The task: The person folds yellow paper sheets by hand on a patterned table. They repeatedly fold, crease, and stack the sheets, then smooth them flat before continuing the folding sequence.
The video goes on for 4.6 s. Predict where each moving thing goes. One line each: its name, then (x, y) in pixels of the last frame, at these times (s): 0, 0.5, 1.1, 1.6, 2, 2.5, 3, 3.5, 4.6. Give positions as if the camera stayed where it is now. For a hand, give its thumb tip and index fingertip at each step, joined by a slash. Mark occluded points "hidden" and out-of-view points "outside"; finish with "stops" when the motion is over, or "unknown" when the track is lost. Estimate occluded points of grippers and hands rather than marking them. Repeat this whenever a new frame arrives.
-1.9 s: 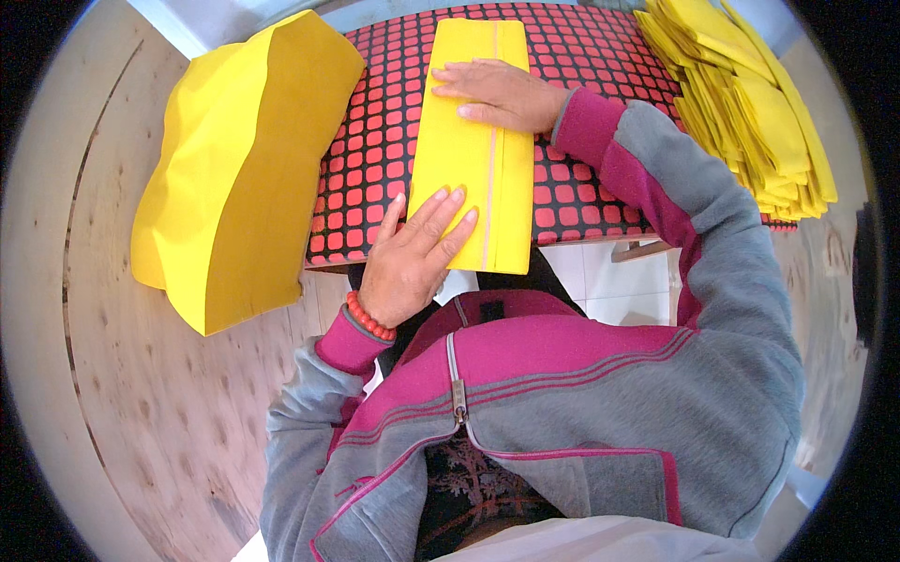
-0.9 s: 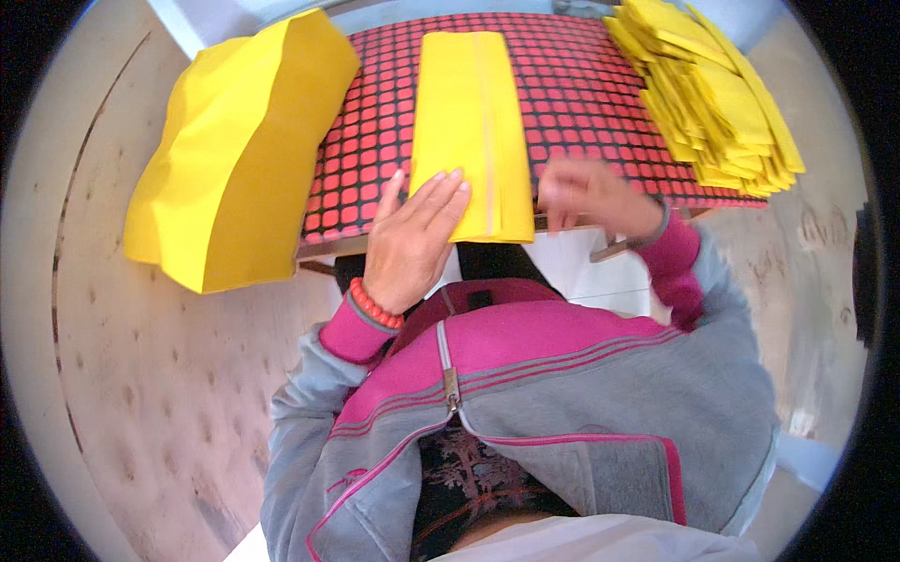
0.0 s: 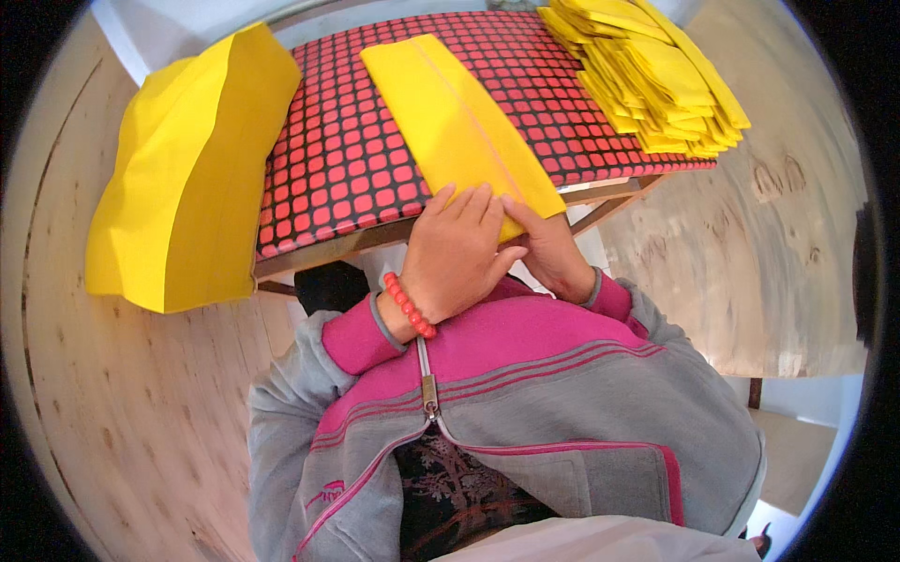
folded yellow paper bundle: (461, 133) (430, 142) (574, 17) (673, 12) (660, 20) (660, 36) stops
left hand: (518, 251)/(500, 199) (411, 228)/(393, 184) (341, 142)/(328, 129) (360, 135)/(345, 120) (368, 127)/(353, 115) (379, 126)/(364, 112) (334, 139)/(336, 123) (291, 320)/(295, 313) (265, 330)/(265, 327)
right hand: (510, 193)/(496, 177) (481, 199)/(481, 176) (658, 107)/(642, 89) (716, 64)/(697, 47) (708, 68)/(691, 58) (727, 101)/(713, 101) (540, 208)/(541, 221) (361, 230)/(355, 216) (352, 218)/(352, 203)

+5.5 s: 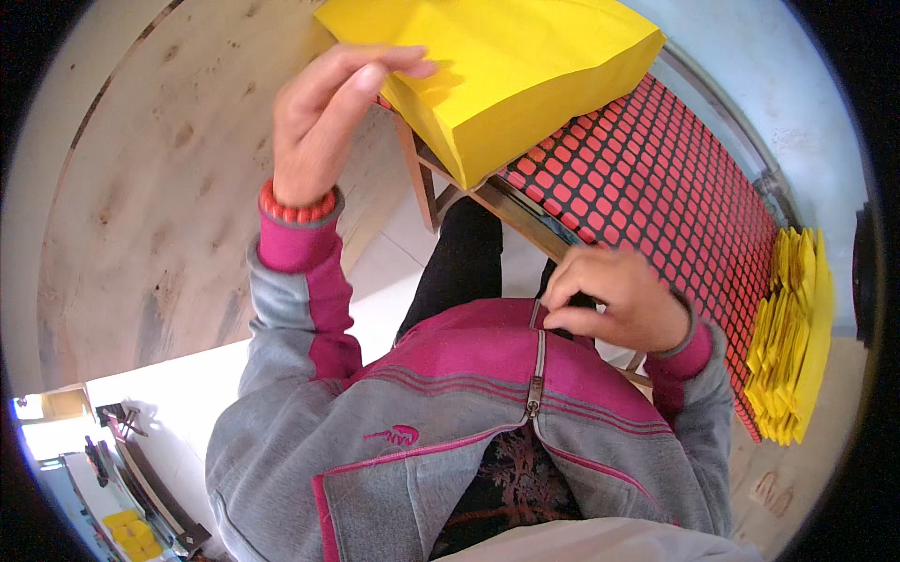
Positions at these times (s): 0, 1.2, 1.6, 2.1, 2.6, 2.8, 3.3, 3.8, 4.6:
unfolded yellow paper sheets: (492, 39) (492, 21) (483, 23) (484, 21) (474, 27) (476, 28) (469, 26) stops
left hand: (372, 70)/(408, 64) (410, 88)/(443, 59) (424, 53)/(421, 48) (414, 73)/(429, 63) (409, 45)/(404, 37) (419, 60)/(428, 53) (417, 55)/(411, 46) (411, 75)/(420, 62) (408, 63)/(419, 55)
right hand: (553, 326)/(564, 313) (493, 72)/(492, 64) (491, 75)/(506, 55) (486, 75)/(491, 60) (488, 66)/(491, 50) (491, 76)/(494, 59) (487, 67)/(492, 50) (481, 74)/(489, 59) (488, 75)/(493, 64)

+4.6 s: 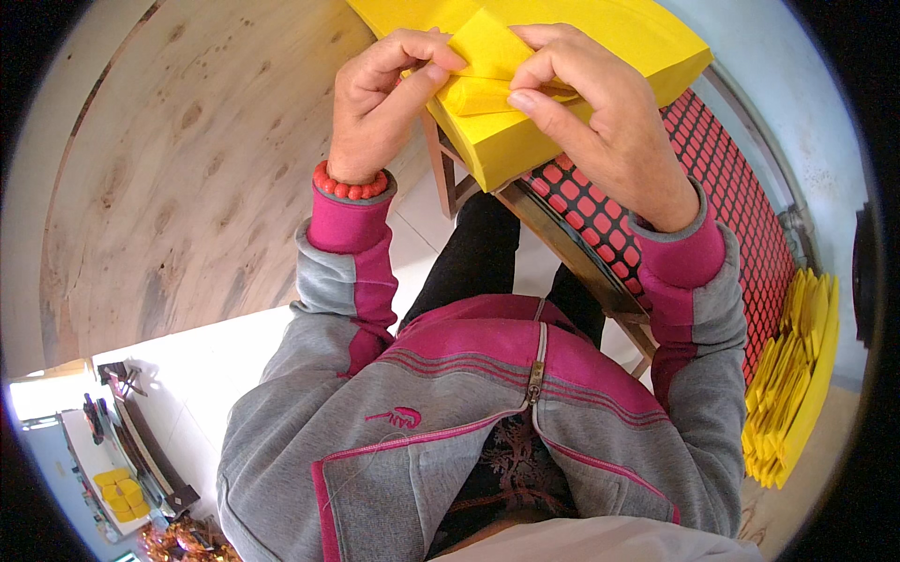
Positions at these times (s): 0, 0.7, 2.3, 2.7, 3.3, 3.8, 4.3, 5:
unfolded yellow paper sheets: (509, 25) (478, 116) (521, 48) (495, 24) (501, 28) (490, 28) (492, 33) (495, 36)
left hand: (439, 72)/(452, 64) (435, 88)/(454, 74) (432, 91)/(465, 91) (426, 86)/(462, 86) (444, 93)/(456, 79) (423, 62)/(421, 54) (437, 91)/(444, 81) (429, 80)/(444, 70)
right hand: (530, 101)/(536, 87) (557, 223)/(561, 208) (541, 267)/(546, 248) (522, 123)/(513, 99) (522, 98)/(524, 88) stops

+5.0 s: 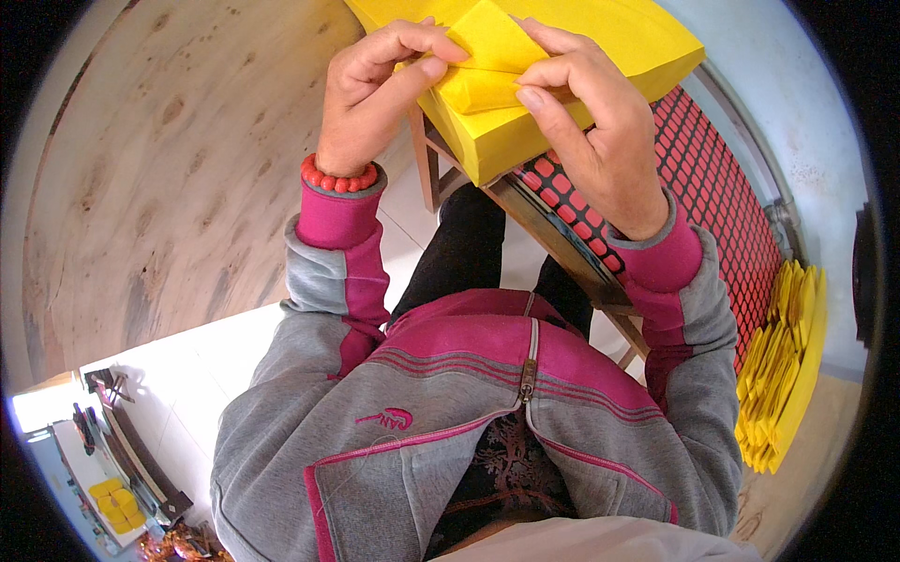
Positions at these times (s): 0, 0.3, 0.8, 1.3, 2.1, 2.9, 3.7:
unfolded yellow paper sheets: (506, 25) (513, 36) (486, 124) (481, 117) (524, 47) (510, 40) (514, 39)
left hand: (432, 69)/(449, 59) (424, 92)/(453, 75) (465, 104)/(480, 92) (441, 82)/(469, 69) (427, 79)/(466, 82) (412, 80)/(453, 70) (410, 79)/(450, 68)
right hand: (529, 88)/(532, 77) (532, 98)/(542, 90) (571, 273)/(569, 265) (557, 224)/(569, 209) (575, 147)/(583, 123) (522, 125)/(525, 94) (523, 115)/(526, 94)

